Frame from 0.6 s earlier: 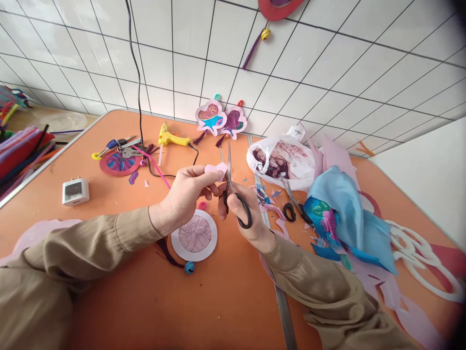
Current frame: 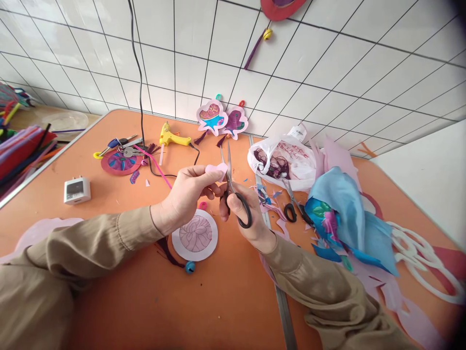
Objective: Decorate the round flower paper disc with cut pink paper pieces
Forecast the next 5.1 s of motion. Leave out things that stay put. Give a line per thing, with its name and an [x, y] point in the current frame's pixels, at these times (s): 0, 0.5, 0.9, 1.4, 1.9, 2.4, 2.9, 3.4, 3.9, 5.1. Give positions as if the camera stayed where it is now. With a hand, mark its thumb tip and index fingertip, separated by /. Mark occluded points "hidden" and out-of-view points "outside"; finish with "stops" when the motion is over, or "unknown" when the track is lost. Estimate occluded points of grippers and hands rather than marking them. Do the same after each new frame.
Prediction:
small pink paper piece: [217, 170] [217, 170] [217, 170] [216, 168] [229, 187] [229, 185] [230, 180] [231, 182] [230, 180] [234, 183]
black-handled scissors: [230, 185] [230, 184] [230, 184] [246, 178] [257, 166] [254, 168] [261, 167] [248, 177] [245, 186] [256, 170]
left hand: [226, 171]/[221, 186] [224, 172]/[222, 185] [223, 172]/[223, 183] [229, 164]/[227, 180] [239, 194]/[231, 200] [239, 192]/[231, 200] [239, 183]/[227, 189] [237, 180]/[225, 187] [234, 182]/[221, 186] [238, 191]/[230, 193]
right hand: [225, 192]/[219, 199] [225, 193]/[220, 200] [224, 192]/[221, 201] [229, 181]/[229, 183] [228, 184]/[238, 167] [225, 184]/[234, 169] [230, 180]/[240, 166] [256, 185]/[231, 188] [250, 202]/[234, 200] [227, 182]/[233, 167]

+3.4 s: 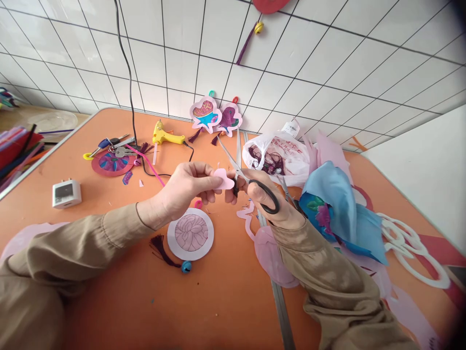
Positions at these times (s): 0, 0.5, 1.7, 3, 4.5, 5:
black-handled scissors: [241, 175] [238, 183] [249, 167] [235, 184] stops
left hand: [230, 178]/[219, 186] [227, 180]/[214, 184] [231, 188]/[223, 191] [220, 176]/[216, 180] [217, 179]/[213, 180] [217, 177]/[213, 179]
right hand: [248, 183]/[224, 186] [243, 199]/[228, 198] [221, 181]/[226, 165] [235, 203]/[215, 189] [232, 203]/[217, 194] [232, 204]/[216, 193]

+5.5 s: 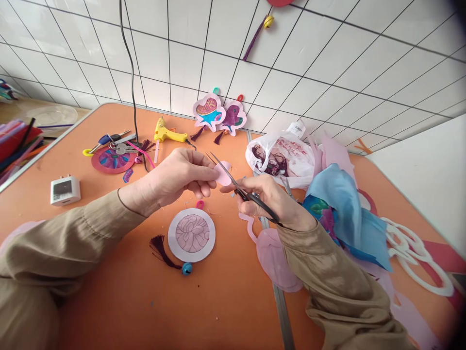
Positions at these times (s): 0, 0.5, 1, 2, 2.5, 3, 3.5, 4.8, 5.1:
right hand: [233, 208]/[220, 196] [233, 209]/[221, 196] [232, 208]/[220, 194] [241, 201]/[224, 192] [238, 200]/[222, 192] [238, 200]/[223, 193] [239, 199]/[224, 194] [236, 200]/[224, 194] [235, 200]/[224, 195]

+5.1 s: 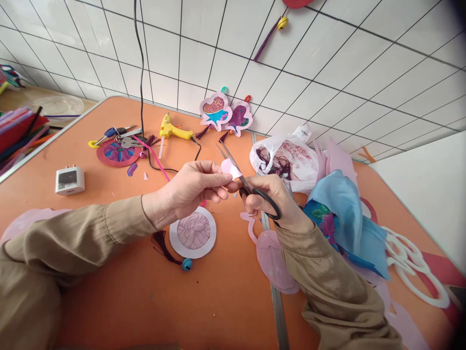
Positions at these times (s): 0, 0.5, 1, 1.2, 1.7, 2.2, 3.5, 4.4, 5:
small pink paper piece: [231, 169] [231, 169] [231, 169] [232, 169] [232, 168] [232, 168] [229, 166] [226, 165] [222, 163]
left hand: [234, 176]/[229, 182] [235, 176]/[229, 182] [236, 176]/[227, 181] [235, 177]/[227, 180] [233, 176]/[228, 178] [231, 176]/[225, 176] [228, 168]/[216, 172] [227, 164]/[212, 169] [232, 157]/[214, 167]
right hand: [241, 199]/[229, 193] [241, 197]/[231, 195] [243, 197]/[229, 193] [244, 197]/[231, 194] [245, 197]/[233, 194] [245, 197]/[236, 196] [245, 197]/[240, 196] stops

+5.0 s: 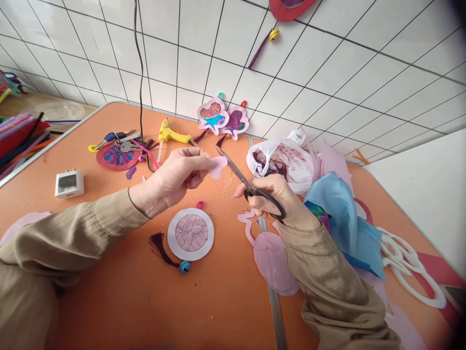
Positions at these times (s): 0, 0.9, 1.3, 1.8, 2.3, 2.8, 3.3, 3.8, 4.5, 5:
small pink paper piece: [218, 166] [214, 165] [213, 165] [211, 165] [211, 169] [213, 169] [212, 170] [220, 172] [231, 179] [228, 186]
black-handled scissors: [247, 183] [245, 184] [245, 184] [244, 186] [243, 187] [242, 185] [242, 187] [249, 171] [257, 168] [256, 166]
left hand: [227, 160]/[210, 170] [223, 159]/[212, 165] [223, 160]/[210, 165] [217, 161]/[209, 166] [219, 165]/[208, 168] [220, 165]/[211, 169] [221, 166]/[209, 169] [227, 167]/[219, 172] [235, 181]/[224, 187] [231, 190]/[220, 193]
right hand: [241, 202]/[237, 198] [241, 202]/[238, 199] [240, 204]/[238, 200] [240, 205]/[238, 202] [240, 208]/[237, 204] [239, 206]/[237, 203] [239, 208]/[237, 204] [232, 188]/[233, 177] [230, 181]/[235, 168] [230, 183]/[238, 169]

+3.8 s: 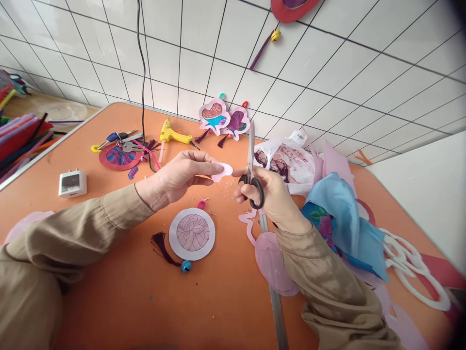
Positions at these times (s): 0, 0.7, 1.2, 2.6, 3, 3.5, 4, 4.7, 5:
small pink paper piece: [222, 172] [233, 179] [230, 186] [222, 169] stops
black-handled scissors: [250, 171] [259, 168] [258, 166] [240, 182] stops
left hand: [228, 168]/[221, 172] [237, 181]/[226, 187] [233, 190]/[221, 193] [227, 174]/[221, 177] [227, 175]/[224, 176] [227, 174]/[223, 177] [225, 175]/[221, 177] stops
right hand: [234, 188]/[234, 177] [232, 181]/[237, 168] [232, 183]/[240, 169] [247, 193]/[227, 196] [244, 197]/[227, 199] [245, 197]/[227, 198] [243, 198]/[228, 199] [240, 197]/[230, 201] [240, 199]/[234, 203]

